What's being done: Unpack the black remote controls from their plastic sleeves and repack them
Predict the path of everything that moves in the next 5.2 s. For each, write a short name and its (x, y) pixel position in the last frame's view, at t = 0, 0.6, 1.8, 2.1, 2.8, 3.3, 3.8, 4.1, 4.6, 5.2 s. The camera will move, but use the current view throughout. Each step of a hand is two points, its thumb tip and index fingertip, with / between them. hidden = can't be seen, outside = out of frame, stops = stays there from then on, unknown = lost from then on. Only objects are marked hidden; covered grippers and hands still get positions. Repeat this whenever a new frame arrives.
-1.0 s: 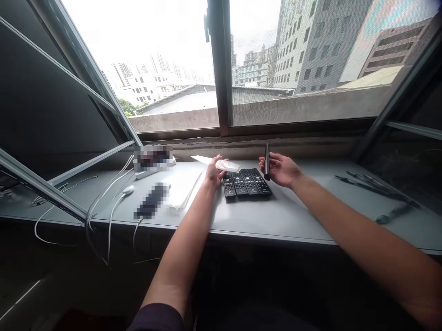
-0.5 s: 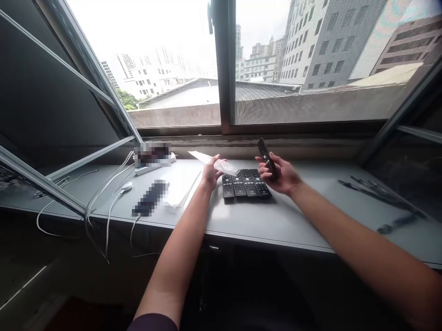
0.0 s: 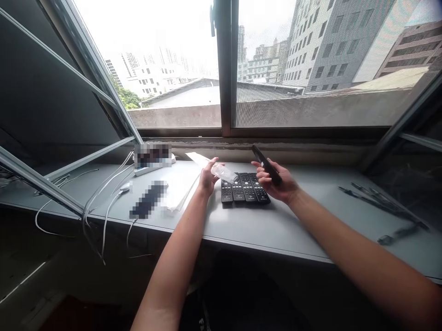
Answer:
black remote control: (266, 165) (262, 164) (254, 183) (261, 165) (246, 182) (245, 181) (240, 176) (234, 174) (233, 172) (230, 169)
clear plastic sleeve: (213, 166) (209, 165) (213, 166) (212, 166) (208, 168) (215, 165) (208, 161) (212, 160) (215, 161) (224, 163)
left hand: (216, 159)/(219, 158) (212, 158)/(215, 157) (215, 159)/(216, 158) (216, 158)/(215, 157) (211, 160)/(207, 158) (229, 164)/(224, 156) (225, 162)/(222, 156) (235, 174)/(235, 164) (225, 162)/(223, 160) (236, 173)/(237, 168)
right hand: (266, 162)/(258, 160) (265, 163)/(258, 162) (250, 182)/(248, 175) (254, 178)/(252, 171) (251, 183)/(246, 175) (249, 181)/(247, 175) (248, 182)/(247, 179) (246, 184)/(246, 179) (250, 183)/(245, 173) (246, 187)/(246, 176)

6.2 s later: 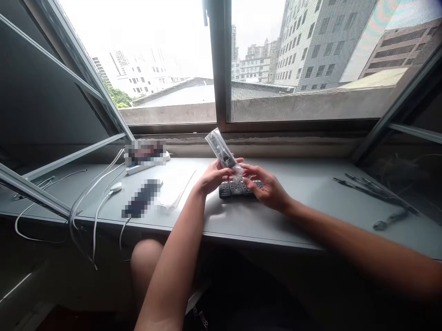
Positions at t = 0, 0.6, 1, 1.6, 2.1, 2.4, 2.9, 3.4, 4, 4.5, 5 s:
black remote control: (224, 154) (230, 168) (230, 173) (227, 171) (225, 170) (215, 168) (226, 175) (256, 167) (273, 184) (270, 185) (273, 184)
clear plastic sleeve: (224, 154) (232, 165) (231, 171) (229, 172) (226, 171) (220, 171) (229, 178) (258, 170) (274, 187) (271, 190) (274, 193)
left hand: (236, 172)/(237, 158) (239, 177)/(245, 162) (229, 160)/(231, 160) (223, 154)/(227, 153) (217, 152)/(215, 151) (205, 152)/(201, 152) (217, 152)/(211, 150) (216, 149)/(220, 151) (240, 179)/(235, 173) stops
right hand: (246, 181)/(240, 167) (245, 185)/(236, 181) (243, 191)/(234, 185) (239, 194)/(235, 199) (239, 192)/(236, 194) (239, 190)/(238, 193) (241, 185)/(235, 169) (254, 170)/(247, 166) (266, 183)/(264, 173) (264, 178)/(264, 181) (256, 202)/(250, 183)

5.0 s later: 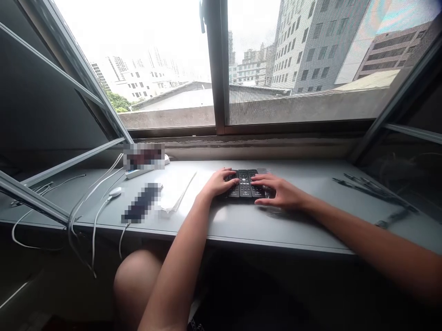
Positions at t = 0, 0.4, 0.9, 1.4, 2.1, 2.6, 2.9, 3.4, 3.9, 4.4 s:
clear plastic sleeve: hidden hidden (184, 190) (200, 155) (231, 172) (231, 167) (242, 167) (246, 172) (240, 170) (240, 169)
left hand: (239, 181)/(238, 175) (220, 168)/(217, 165) (205, 174)/(193, 175) (205, 158)/(200, 146) (232, 174)/(236, 160) (201, 155)/(209, 150) (217, 151)/(231, 152) (236, 170)/(237, 171) (234, 166)/(236, 169) (232, 166)/(234, 168)
right hand: (257, 204)/(250, 185) (257, 203)/(250, 185) (257, 202)/(251, 185) (257, 197)/(251, 184) (252, 203)/(242, 195) (261, 179)/(262, 158) (261, 181)/(258, 179) (262, 180)/(255, 175) (257, 186)/(250, 175) (259, 183)/(252, 172)

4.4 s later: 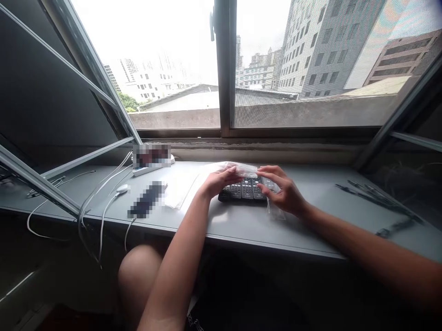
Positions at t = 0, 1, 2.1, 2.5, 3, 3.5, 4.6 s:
clear plastic sleeve: (243, 171) (242, 174) (241, 175) (238, 176) (238, 172) (228, 170) (217, 163)
left hand: (236, 168)/(237, 170) (240, 174)/(242, 173) (215, 160)/(225, 160) (205, 159)/(217, 157) (228, 158)/(235, 158) (227, 159)/(229, 161) (214, 156)/(215, 154)
right hand: (261, 185)/(255, 174) (257, 193)/(249, 180) (255, 198)/(248, 177) (254, 203)/(245, 188) (254, 203)/(247, 177) (254, 203)/(244, 184) (252, 203)/(244, 193)

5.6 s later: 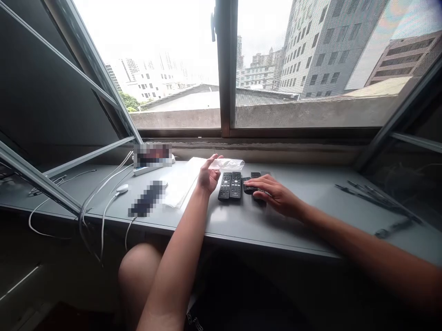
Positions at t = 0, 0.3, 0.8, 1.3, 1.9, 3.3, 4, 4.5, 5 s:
black remote control: (249, 187) (254, 181) (261, 173) (271, 168) (270, 167) (262, 170) (262, 174) (268, 170) (262, 171)
right hand: (255, 194)/(245, 186) (264, 180)/(252, 178) (264, 175)/(266, 170) (272, 176)/(266, 170) (269, 160)/(260, 163) (255, 176)/(257, 170) (254, 178)/(256, 172) (267, 165)/(266, 168) (263, 166)/(262, 166)

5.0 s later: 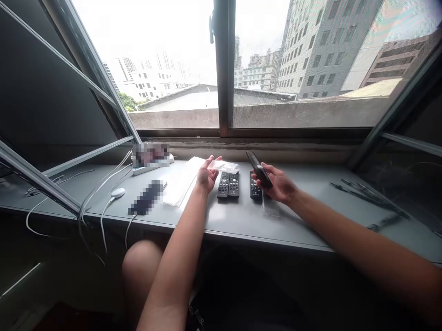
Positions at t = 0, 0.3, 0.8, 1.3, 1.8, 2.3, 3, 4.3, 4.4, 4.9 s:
black remote control: (259, 169) (261, 169) (261, 166) (261, 165) (255, 174) (249, 180) (240, 167) (233, 166) stops
left hand: (213, 156)/(214, 157) (213, 157)/(213, 156) (212, 157)/(213, 157) (212, 156)/(213, 157) (203, 156)/(204, 155) (214, 156)/(216, 152) (222, 157)/(219, 154) (230, 164)/(229, 163) (228, 161)/(226, 162) (234, 168)/(233, 163)
right hand: (261, 165)/(259, 165) (265, 163)/(258, 165) (256, 170)/(259, 168) (255, 172)/(256, 166) (254, 170)/(254, 169) (249, 177)/(246, 174) (253, 171)/(253, 168) (251, 173)/(250, 170) (251, 172)/(250, 168) (249, 177)/(250, 172)

